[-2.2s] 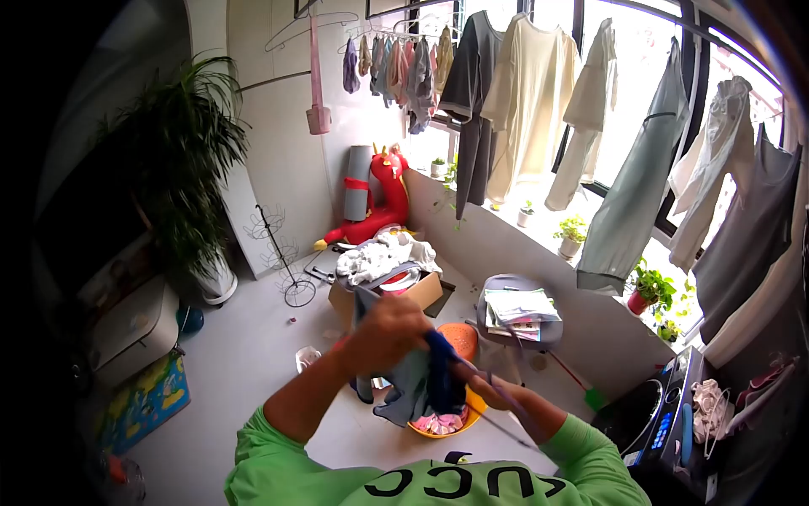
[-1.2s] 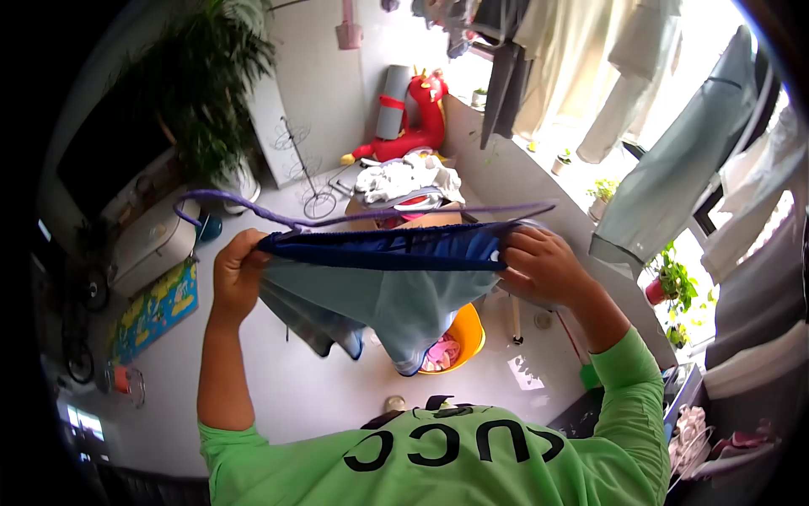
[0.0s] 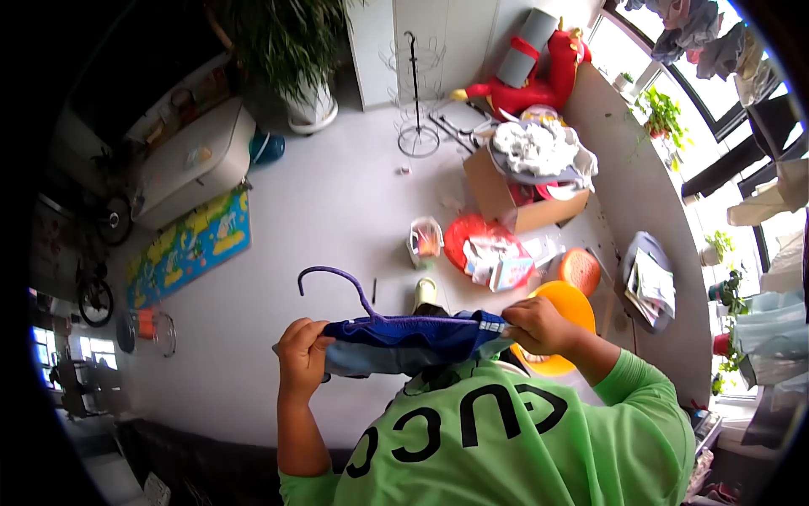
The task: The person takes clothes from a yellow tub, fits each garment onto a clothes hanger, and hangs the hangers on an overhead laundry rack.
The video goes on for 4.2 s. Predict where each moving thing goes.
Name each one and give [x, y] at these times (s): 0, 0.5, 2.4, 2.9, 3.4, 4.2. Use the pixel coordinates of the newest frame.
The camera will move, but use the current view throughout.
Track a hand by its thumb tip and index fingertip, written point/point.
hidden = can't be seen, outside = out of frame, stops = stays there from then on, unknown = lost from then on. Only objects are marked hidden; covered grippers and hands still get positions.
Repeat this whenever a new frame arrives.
blue shorts with navy waistband: [404, 345] [396, 133] outside outside stops
purple clothes hanger: [386, 316] [383, 65] hidden hidden hidden hidden
left hand: [327, 333]/[325, 324] [318, 89]/[318, 84] [377, 27]/[380, 28] [346, 63]/[342, 65] [352, 82]/[341, 85] [463, 270]/[458, 264]
right hand: [505, 334]/[505, 324] [478, 92]/[469, 102] unknown

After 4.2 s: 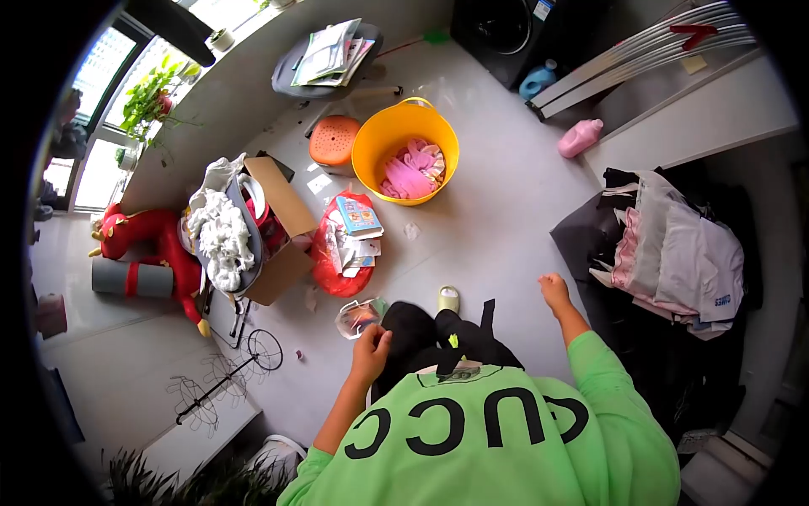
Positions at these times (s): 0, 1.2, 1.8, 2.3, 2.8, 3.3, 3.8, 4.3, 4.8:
pastel patterned ruffled dress: [431, 161] [408, 141] [342, 32] outside outside outside [339, 27] outside outside
left hand: [389, 333]/[385, 339] [443, 212]/[442, 213] [392, 142]/[407, 140] [401, 88]/[405, 62] [280, 54]/[269, 35] outside outside outside outside
right hand: [541, 276]/[539, 281] [432, 177]/[432, 179] [413, 88]/[415, 91] [421, 17]/[390, 55] outside [343, 10]/outside [384, 51]/[385, 32] [431, 103]/[433, 91] outside

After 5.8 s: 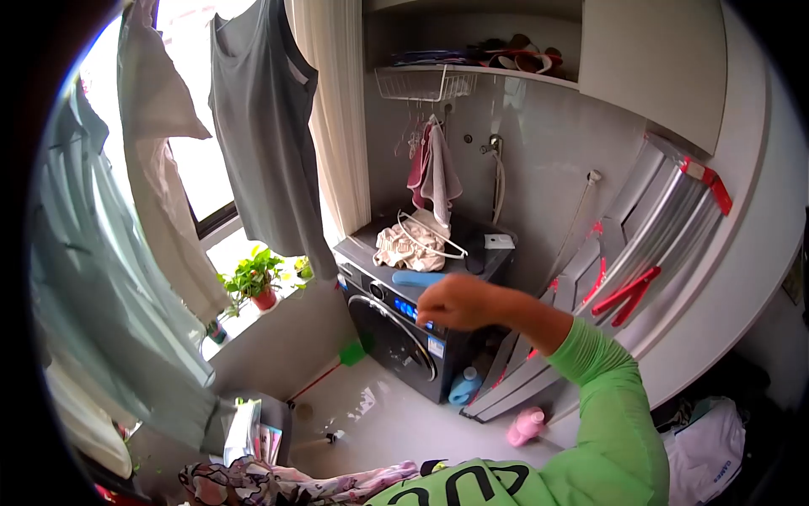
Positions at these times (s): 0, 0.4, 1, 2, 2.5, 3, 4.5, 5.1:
pastel patterned ruffled dress: [297, 484] [299, 388] hidden hidden hidden hidden outside hidden
gray clothes hanger: hidden hidden hidden [418, 47] [440, 28] [415, 30] [422, 426] outside
left hand: [193, 481]/[192, 466] [181, 393]/[184, 383] [309, 217]/[309, 218] [353, 194]/[350, 194] [363, 191]/[358, 189] [356, 206]/[347, 204] outside unknown
right hand: [422, 322]/[425, 319] [451, 129]/[455, 130] [433, 50]/[436, 48] [444, 40]/[442, 40] [466, 31]/[466, 27] [448, 29]/[446, 27] [501, 364]/[489, 374] [529, 451]/[485, 473]

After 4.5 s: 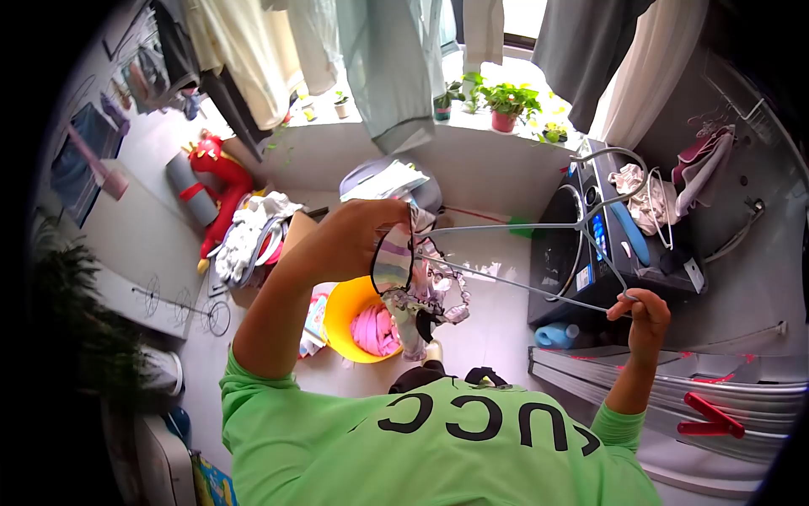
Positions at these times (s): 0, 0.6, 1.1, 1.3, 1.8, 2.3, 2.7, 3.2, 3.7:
pastel patterned ruffled dress: [420, 285] [350, 369] [245, 419] [226, 432] [202, 432] [202, 444] [171, 385] [148, 317] [134, 286]
gray clothes hanger: [556, 253] [419, 322] [132, 340] [140, 375] [150, 447] [129, 423] [97, 342] [69, 285] [62, 297]
left hand: [403, 263]/[411, 229] [203, 412]/[202, 401] [111, 460]/[111, 457] [126, 482]/[126, 479] [142, 505]/[140, 502] [120, 480]/[119, 478] [81, 395]/[82, 393] [68, 325]/[68, 319] [108, 388]/[108, 385]
right hand: [638, 298]/[622, 297] [603, 348]/[564, 315] [245, 438]/[245, 435] [201, 417]/[198, 426] [110, 414]/[108, 414] [114, 409]/[113, 402] [77, 335]/[77, 334] [58, 286]/[61, 295] [54, 315]/[56, 317]

